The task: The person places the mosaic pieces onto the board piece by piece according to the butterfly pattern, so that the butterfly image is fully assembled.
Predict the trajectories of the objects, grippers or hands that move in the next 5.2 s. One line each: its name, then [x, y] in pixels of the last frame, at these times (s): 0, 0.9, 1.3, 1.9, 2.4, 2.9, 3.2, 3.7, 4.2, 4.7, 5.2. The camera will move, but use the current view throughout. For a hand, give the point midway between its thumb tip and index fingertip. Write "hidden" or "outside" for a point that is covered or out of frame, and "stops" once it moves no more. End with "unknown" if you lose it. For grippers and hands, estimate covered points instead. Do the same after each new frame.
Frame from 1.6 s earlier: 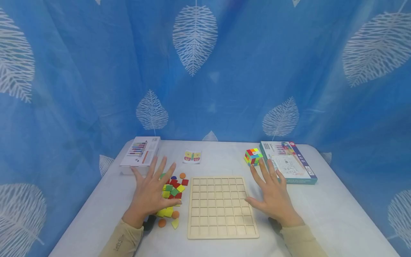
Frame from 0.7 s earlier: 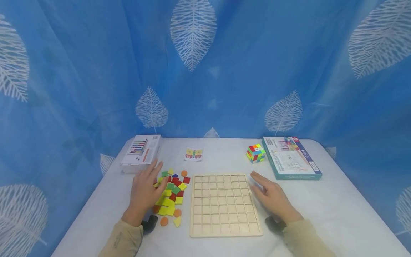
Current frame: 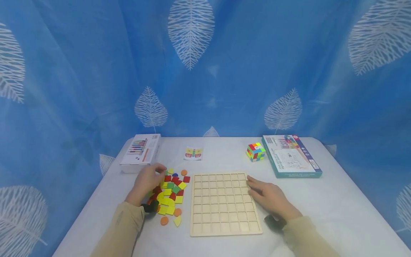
yellow quarter-circle mosaic piece: [171, 171] [173, 170] [172, 167] [194, 183] [197, 185] stops
yellow quarter-circle mosaic piece: hidden hidden hidden hidden [164, 185] [164, 185] [164, 185] [164, 184] [165, 184] [168, 177] hidden
left hand: [167, 173] [172, 172] [176, 169] [197, 186] [201, 192] [201, 188] [201, 188] [189, 178] [166, 186] [169, 181] [182, 185]

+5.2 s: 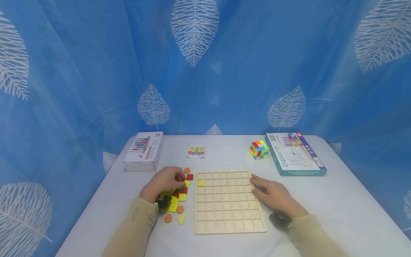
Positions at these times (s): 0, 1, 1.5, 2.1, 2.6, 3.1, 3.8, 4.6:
yellow square mosaic piece: [187, 183] [188, 183] [190, 184] [209, 188] [211, 183] stops
left hand: [186, 183] [190, 186] [193, 185] [210, 188] [212, 188] [211, 190] [200, 176] [173, 174]

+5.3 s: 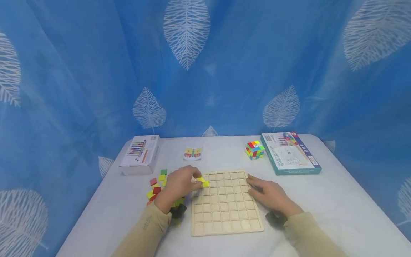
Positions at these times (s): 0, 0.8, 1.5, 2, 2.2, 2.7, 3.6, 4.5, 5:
yellow quarter-circle mosaic piece: [201, 180] [214, 183] stops
orange round mosaic piece: [184, 172] [184, 172] [184, 172] [184, 172] [184, 172] [214, 179] [222, 185] stops
left hand: [202, 182] [215, 185] [203, 174] [187, 172] [188, 172] [216, 180] [224, 192] [220, 184] [173, 167]

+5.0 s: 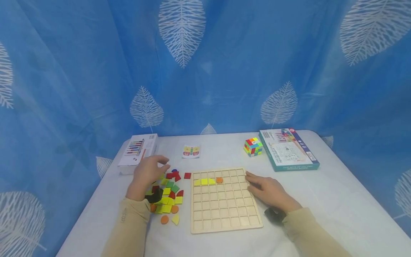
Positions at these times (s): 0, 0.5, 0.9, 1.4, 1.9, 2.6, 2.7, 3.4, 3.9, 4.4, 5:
yellow quarter-circle mosaic piece: [175, 219] [175, 219] [175, 219] [178, 198] [171, 195] [182, 195] [182, 195] [185, 196] [186, 196] [186, 193] [223, 178]
yellow square mosaic piece: [179, 200] [179, 200] [179, 200] [180, 192] [183, 187] stops
left hand: [171, 166] [165, 177] [178, 211] [180, 202] [176, 197] [184, 198] [185, 198] [187, 199] [188, 200] [190, 197] [224, 182]

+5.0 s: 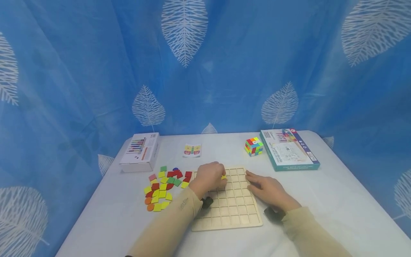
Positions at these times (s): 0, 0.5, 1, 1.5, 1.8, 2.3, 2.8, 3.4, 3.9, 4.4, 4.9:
yellow square mosaic piece: [184, 185] [184, 185] [184, 185] [184, 185] [184, 185] [184, 185] [184, 185] [221, 175] [235, 178] stops
left hand: [224, 181] [228, 183] [229, 184] [219, 177] [187, 185] [188, 187] [188, 187] [223, 178] [236, 180] stops

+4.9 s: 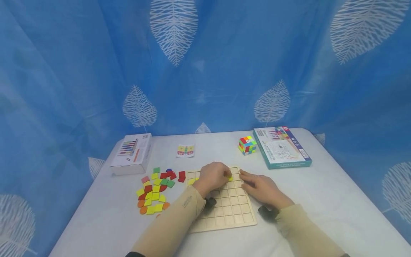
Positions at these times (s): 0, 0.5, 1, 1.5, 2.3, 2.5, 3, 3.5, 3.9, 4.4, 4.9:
yellow quarter-circle mosaic piece: [162, 198] [162, 198] [165, 196] [167, 194] [183, 184] [195, 178] [232, 177] [239, 177] stops
left hand: [231, 180] [228, 177] [169, 191] [168, 197] [184, 187] [197, 181] [234, 178] [239, 179] [239, 180] [238, 178] [191, 167]

